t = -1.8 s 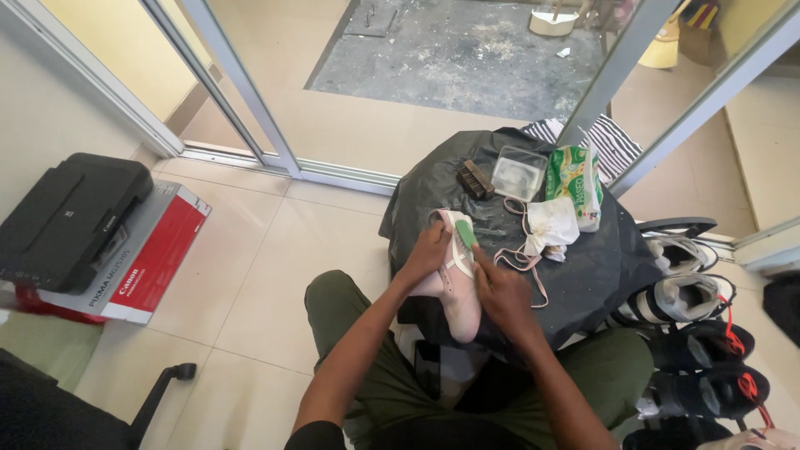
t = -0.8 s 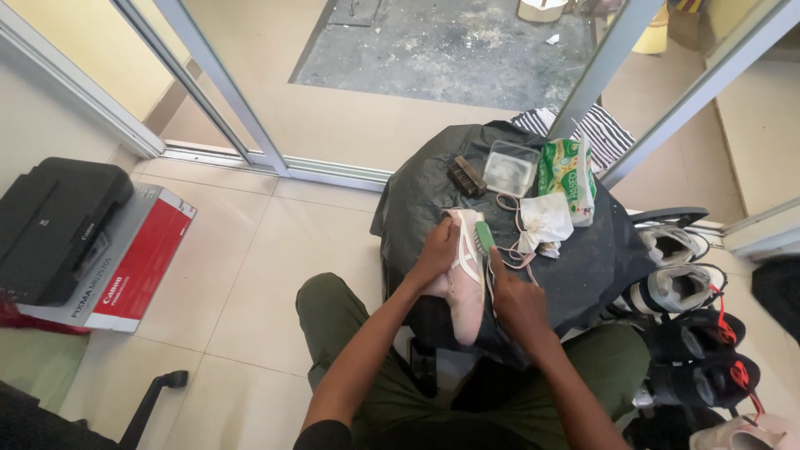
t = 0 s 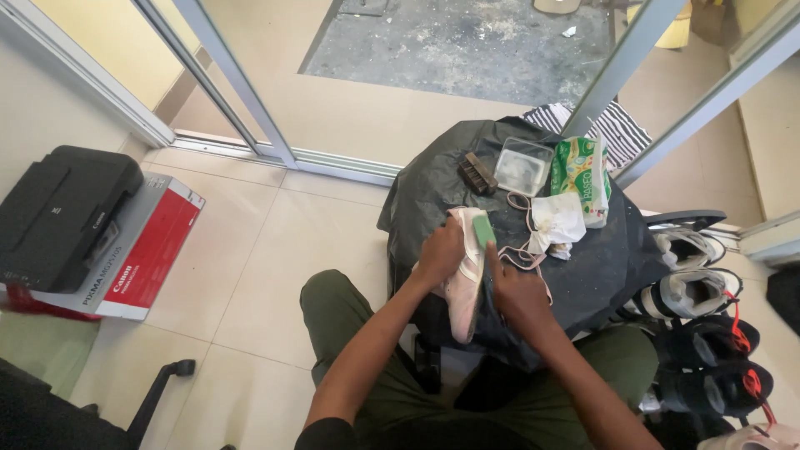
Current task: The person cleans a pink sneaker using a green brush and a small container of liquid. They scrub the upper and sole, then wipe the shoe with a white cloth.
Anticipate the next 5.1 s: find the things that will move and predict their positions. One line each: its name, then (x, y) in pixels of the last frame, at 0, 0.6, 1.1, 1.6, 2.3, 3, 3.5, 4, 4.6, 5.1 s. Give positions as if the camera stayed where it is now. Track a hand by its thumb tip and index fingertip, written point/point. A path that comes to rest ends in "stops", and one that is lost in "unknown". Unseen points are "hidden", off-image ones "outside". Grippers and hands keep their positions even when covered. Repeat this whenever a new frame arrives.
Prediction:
green brush: (488, 243) (489, 258) (488, 250) (490, 249) (491, 254) (483, 223) stops
right hand: (505, 278)/(489, 242) (509, 306)/(495, 264) (505, 295)/(493, 258) (506, 290)/(495, 254) (506, 303)/(495, 260) (497, 256)/(487, 223) (500, 259)/(491, 227) (497, 259)/(490, 227) (497, 247)/(489, 220) (502, 254)/(489, 222)

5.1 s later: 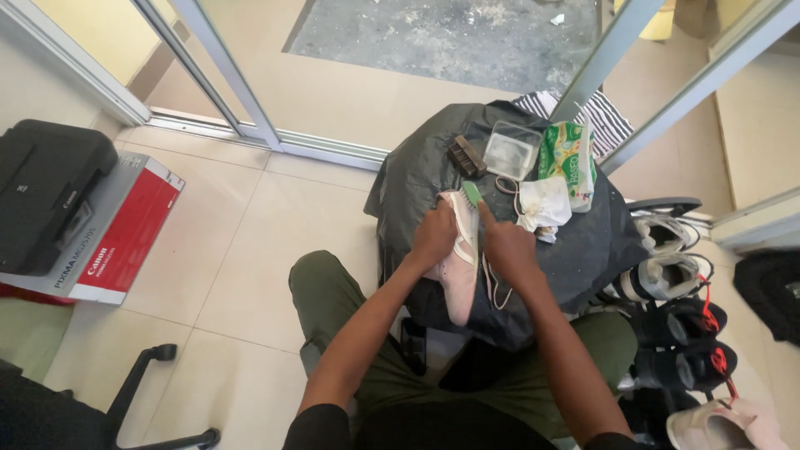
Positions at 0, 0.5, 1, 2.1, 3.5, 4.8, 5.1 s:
green brush: (478, 202) (485, 231) (487, 254) (491, 261) (480, 234) (484, 242) (478, 237)
right hand: (494, 236)/(481, 204) (499, 272)/(489, 233) (502, 297)/(489, 258) (511, 304)/(495, 263) (491, 274)/(483, 238) (497, 280)/(488, 246) (489, 275)/(480, 242)

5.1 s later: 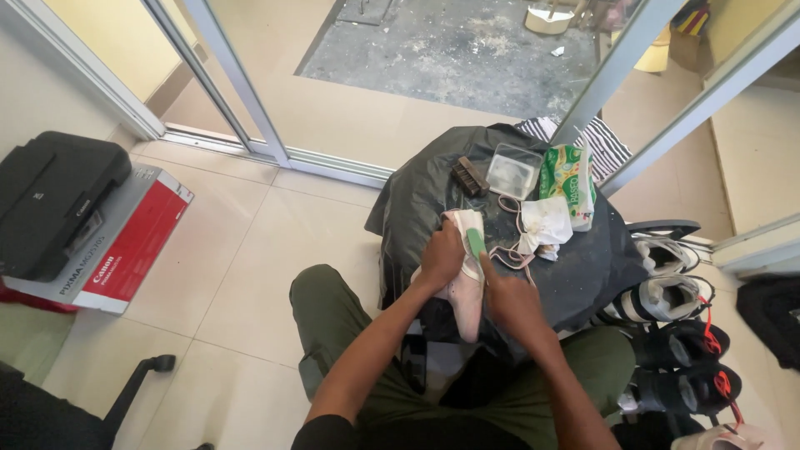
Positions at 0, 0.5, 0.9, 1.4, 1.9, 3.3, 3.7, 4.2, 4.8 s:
pink sneaker: (465, 278) (471, 279) (472, 278) (470, 283) (474, 277) (483, 271) (486, 268) (470, 256) (452, 263)
green brush: (480, 252) (484, 245) (484, 239) (478, 234) (529, 230) (526, 170) (537, 171) (541, 187) (508, 280)
left hand: (455, 228)/(455, 238) (457, 226)/(458, 239) (463, 223)/(467, 235) (464, 227)/(468, 237) (459, 225)/(464, 230) (477, 255)/(474, 244) (482, 268)/(480, 234) (461, 247)/(465, 229) (452, 246)/(463, 240)
right hand: (490, 290)/(482, 257) (494, 285)/(485, 248) (490, 277)/(488, 243) (483, 269)/(481, 236) (543, 268)/(532, 236) (533, 191)/(528, 176) (542, 184)/(538, 171) (548, 206)/(548, 188) (509, 298)/(507, 279)

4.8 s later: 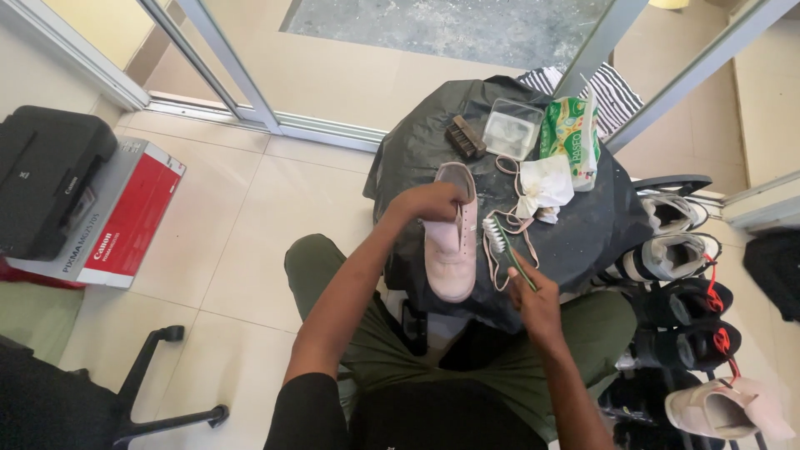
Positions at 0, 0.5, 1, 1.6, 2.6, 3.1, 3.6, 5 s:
green brush: (510, 252) (497, 276) (490, 264) (484, 277) (482, 280) (485, 270) (483, 261) (486, 276)
left hand: (451, 217)/(464, 210) (461, 241)/(466, 238) (473, 237)/(462, 255) (469, 242)/(468, 259) (465, 238)/(456, 256) stops
right hand: (511, 272)/(510, 252) (496, 300)/(503, 274) (493, 296)/(497, 264) (485, 320)/(483, 285) (488, 321)/(486, 289) (491, 310)/(490, 278) (489, 303)/(487, 268) (492, 316)/(491, 278)

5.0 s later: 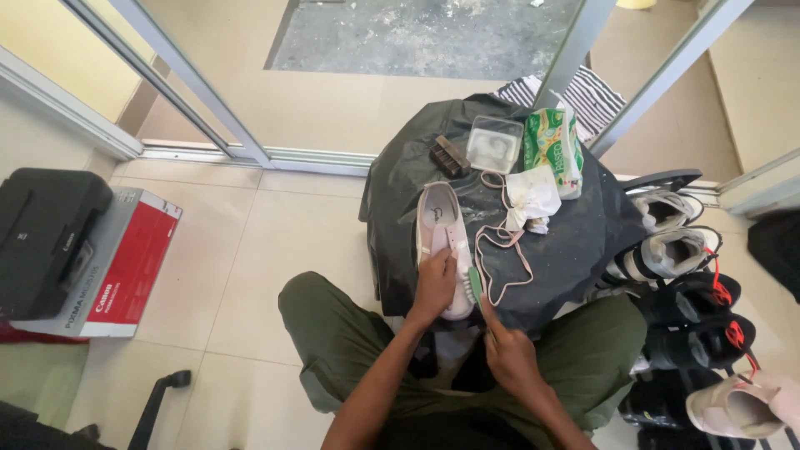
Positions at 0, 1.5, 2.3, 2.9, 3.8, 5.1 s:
pink sneaker: (444, 246) (441, 243) (438, 240) (436, 253) (437, 236) (458, 253)
green brush: (479, 294) (472, 269) (473, 308) (479, 317) (522, 294) (497, 260)
left hand: (452, 254)/(447, 274) (450, 251)/(446, 270) (447, 246)/(445, 266) (451, 230)/(431, 226) (431, 220)/(420, 198) (469, 265)/(467, 255)
right hand: (490, 334)/(484, 295) (477, 309)/(476, 273) (486, 356)/(478, 316) (487, 351)/(485, 322) (522, 325)/(528, 294) (497, 294)/(502, 261)

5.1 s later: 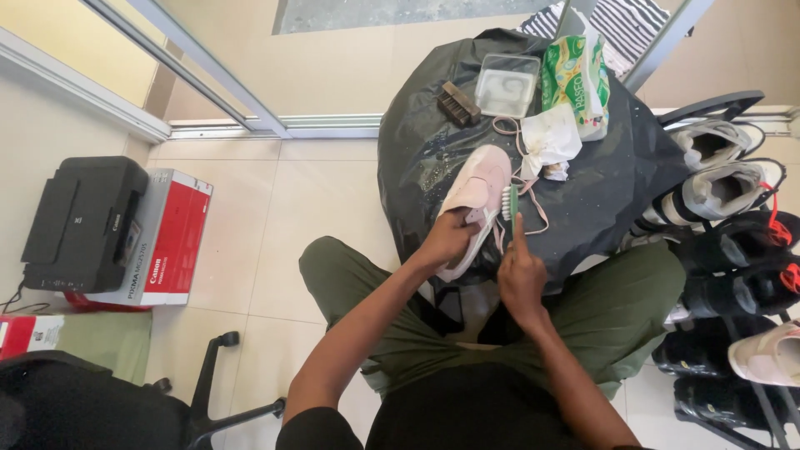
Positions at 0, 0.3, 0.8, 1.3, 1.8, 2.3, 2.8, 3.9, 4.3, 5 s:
pink sneaker: (471, 209) (466, 206) (455, 203) (447, 204) (441, 205) (438, 205) (437, 207) (442, 206) (416, 192) (384, 158)
green brush: (514, 214) (490, 244) (482, 217) (479, 216) (472, 201) (470, 198) (470, 193) (508, 265) (534, 152) (510, 71)
left hand: (482, 221)/(482, 210) (473, 216)/(472, 196) (454, 219)/(454, 183) (445, 214)/(447, 188) (438, 218)/(439, 197) (433, 220)/(435, 198) (434, 219)/(437, 192) (435, 217)/(437, 185) (400, 205)/(407, 177) (354, 163)/(369, 148)
right hand: (514, 249)/(519, 214) (483, 284)/(494, 251) (484, 262)/(488, 224) (479, 262)/(482, 222) (476, 240)/(474, 203) (475, 239)/(470, 202) (479, 237)/(472, 197) (516, 299)/(516, 266) (541, 163)/(541, 153) (520, 85)/(526, 82)

